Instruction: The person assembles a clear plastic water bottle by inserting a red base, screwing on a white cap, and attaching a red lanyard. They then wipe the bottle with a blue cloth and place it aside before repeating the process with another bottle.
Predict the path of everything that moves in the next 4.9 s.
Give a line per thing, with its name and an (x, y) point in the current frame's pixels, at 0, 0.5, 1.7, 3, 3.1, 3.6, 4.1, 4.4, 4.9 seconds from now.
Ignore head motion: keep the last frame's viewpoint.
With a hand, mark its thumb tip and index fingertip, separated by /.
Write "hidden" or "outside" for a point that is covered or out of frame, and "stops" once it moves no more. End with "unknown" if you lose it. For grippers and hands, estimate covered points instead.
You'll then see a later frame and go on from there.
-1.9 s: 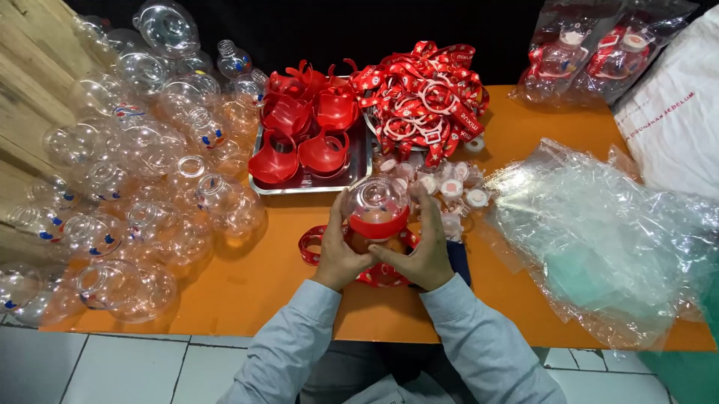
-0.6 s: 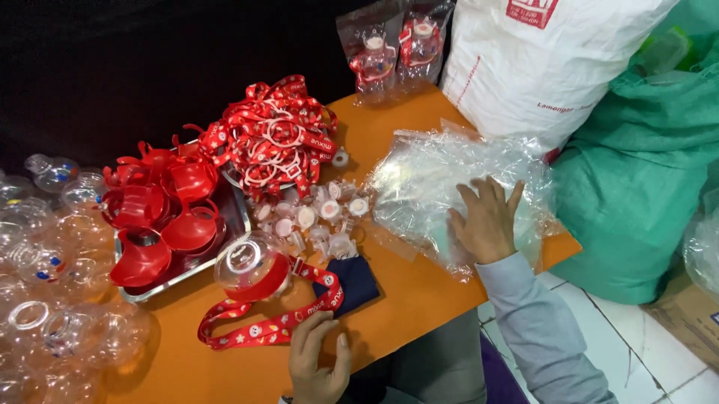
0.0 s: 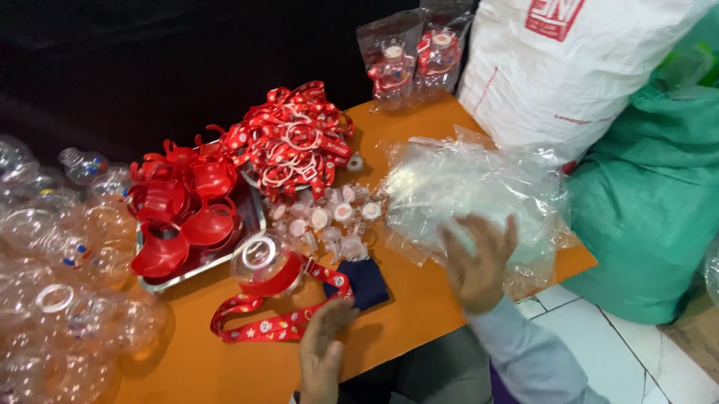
clear plastic bag: (455, 215) (350, 292) (346, 299) (372, 306) (365, 295) (329, 331) (311, 350) (295, 351) (289, 337)
left hand: (340, 337)/(345, 301) (303, 337)/(304, 307) (308, 336)/(306, 325) (336, 326)/(312, 279) (335, 330)/(307, 282) (270, 300)/(236, 262) (244, 308)/(246, 311) (227, 303)/(232, 308) (228, 308)/(219, 273)
right hand: (456, 248)/(441, 227) (416, 302)/(411, 262) (422, 277)/(407, 240) (436, 247)/(432, 220) (424, 239)/(409, 216) (341, 259)/(336, 234) (316, 251)/(311, 260) (314, 258)/(310, 267) (284, 277)/(293, 299)

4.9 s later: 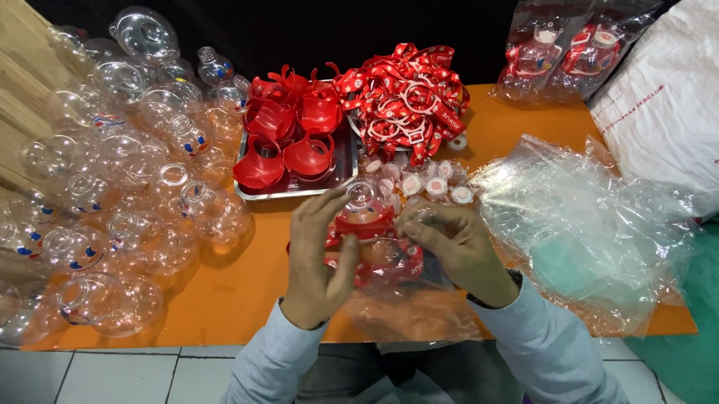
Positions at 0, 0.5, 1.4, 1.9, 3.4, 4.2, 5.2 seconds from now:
clear plastic bag: (399, 281) (398, 303) (393, 321) (410, 303) (352, 175) (355, 179) (348, 183)
left hand: (346, 234)/(348, 199) (346, 219)/(351, 222) (335, 218)/(352, 216) (339, 211)/(343, 197) (368, 244)/(337, 182) (376, 255)/(348, 189) (371, 251)/(359, 193)
right hand: (407, 224)/(406, 248) (420, 240)/(391, 251) (362, 218)/(353, 214) (383, 205)/(377, 185) (368, 252)/(382, 175) (365, 245)/(376, 184) (370, 244)/(380, 185)

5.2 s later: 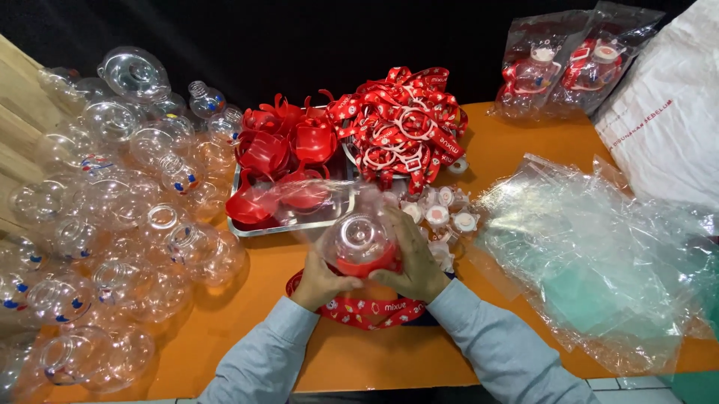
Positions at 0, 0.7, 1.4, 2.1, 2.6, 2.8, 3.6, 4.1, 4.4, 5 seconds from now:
clear bottle with red base and lanyard: (362, 244) (356, 239) (354, 243) (353, 245) (358, 244) (363, 244) (363, 245) (346, 240) (343, 243) (351, 234)
clear plastic bag: (343, 215) (349, 210) (346, 222) (350, 225) (355, 228) (359, 230) (357, 236) (340, 228) (338, 231) (349, 223)
left hand: (369, 287)/(356, 223) (367, 281)/(344, 211) (361, 298)/(340, 218) (323, 260)/(327, 256) (329, 259)/(330, 261) (333, 266)/(333, 264) (342, 280)/(336, 244) (341, 274)/(324, 215) (349, 282)/(324, 215) (369, 273)/(331, 207)
right hand: (367, 280)/(376, 215) (374, 277)/(388, 213) (368, 274)/(381, 207) (387, 238)/(386, 243) (385, 243)/(389, 248) (380, 246)/(387, 242) (392, 256)/(387, 225) (365, 269)/(378, 246) (363, 269)/(377, 253) (370, 261)/(388, 229)

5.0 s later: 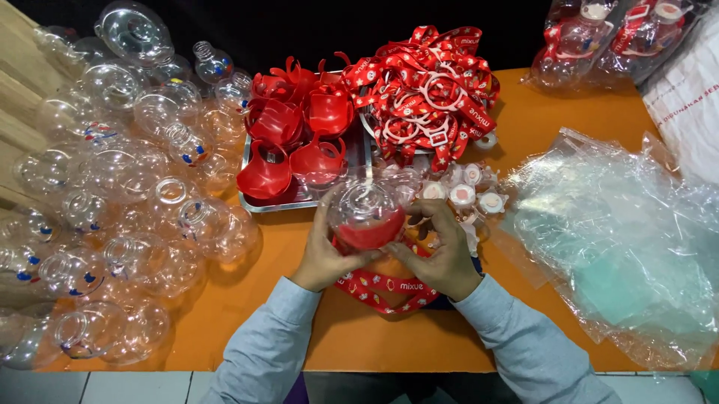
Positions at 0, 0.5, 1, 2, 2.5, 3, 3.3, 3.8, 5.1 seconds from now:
clear bottle with red base and lanyard: (366, 215) (378, 215) (377, 215) (365, 225) (367, 226) (369, 225) (370, 225) (371, 227) (353, 243)
clear plastic bag: (364, 203) (374, 203) (376, 201) (363, 214) (367, 217) (367, 216) (369, 216) (371, 218) (354, 239)
left hand: (385, 257)/(345, 184) (397, 254)/(357, 188) (395, 258)/(361, 192) (356, 248)/(353, 230) (344, 235)/(346, 233) (342, 243)/(347, 242) (345, 243)/(347, 243) (316, 219)/(352, 224) (352, 255)/(333, 207)
right hand: (386, 244)/(406, 210) (385, 246)/(414, 208) (380, 244)/(401, 201) (393, 234)/(395, 234) (389, 233)/(394, 226) (398, 231)/(409, 219) (395, 232)/(404, 222) (412, 219)/(399, 233) (389, 216)/(380, 189)

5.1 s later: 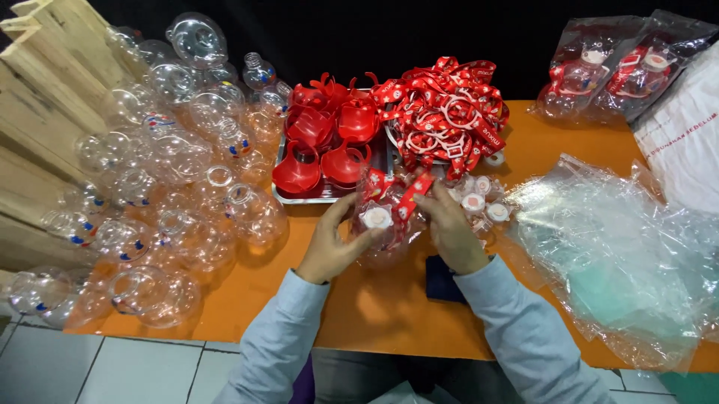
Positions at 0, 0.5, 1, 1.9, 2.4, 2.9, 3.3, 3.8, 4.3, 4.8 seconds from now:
clear bottle with red base and lanyard: (384, 224) (377, 227) (382, 227) (409, 217) (405, 210) stops
clear plastic bag: (384, 222) (375, 229) (380, 233) (401, 229) (397, 222) stops
left hand: (384, 233)/(369, 193) (371, 202)/(368, 173) (364, 176)/(380, 169) (417, 163)/(427, 157) (417, 192)/(417, 118) (396, 174)/(411, 163) (377, 158)/(391, 137) (395, 202)/(406, 185) (374, 194)/(390, 183) (369, 164)/(398, 153)
right hand: (417, 203)/(410, 182) (412, 156)/(402, 136) (461, 166)/(430, 132) (450, 152)/(440, 115) (435, 115)/(415, 62) (466, 105)/(447, 65) (439, 130)/(430, 81) (450, 138)/(428, 96) (436, 129)/(430, 85) (430, 109)/(423, 84)

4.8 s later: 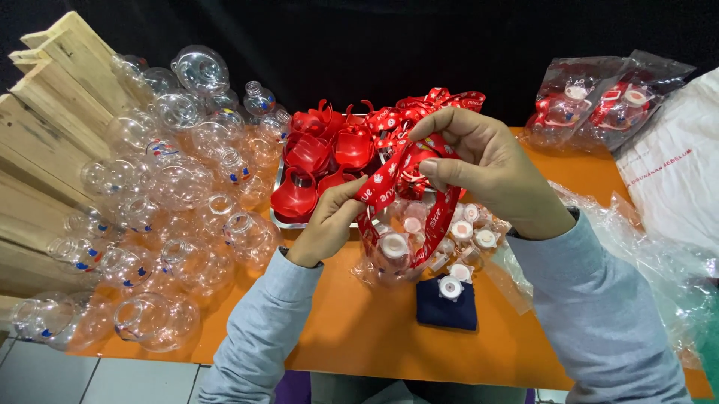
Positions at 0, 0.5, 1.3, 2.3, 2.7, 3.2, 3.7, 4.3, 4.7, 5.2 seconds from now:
clear bottle with red base and lanyard: (394, 251) (392, 249) (391, 249) (392, 245) (394, 236) (389, 236) (392, 237) (403, 247) stops
left hand: (363, 201)/(391, 191) (375, 218)/(389, 205) (362, 187)/(386, 174) (398, 161)/(412, 126) (390, 145)/(419, 115) (380, 154)/(402, 119) (399, 161)/(410, 136) (403, 218)/(411, 213) (427, 224)/(412, 218) (394, 223)/(399, 219)
right hand: (418, 165)/(411, 143) (433, 152)/(433, 132) (451, 172)/(435, 154) (423, 172)/(415, 138) (416, 164)/(416, 127) (405, 161)/(403, 128) (414, 152)/(414, 122) (430, 144)/(419, 120) (411, 155)/(393, 132) (453, 174)/(444, 152)

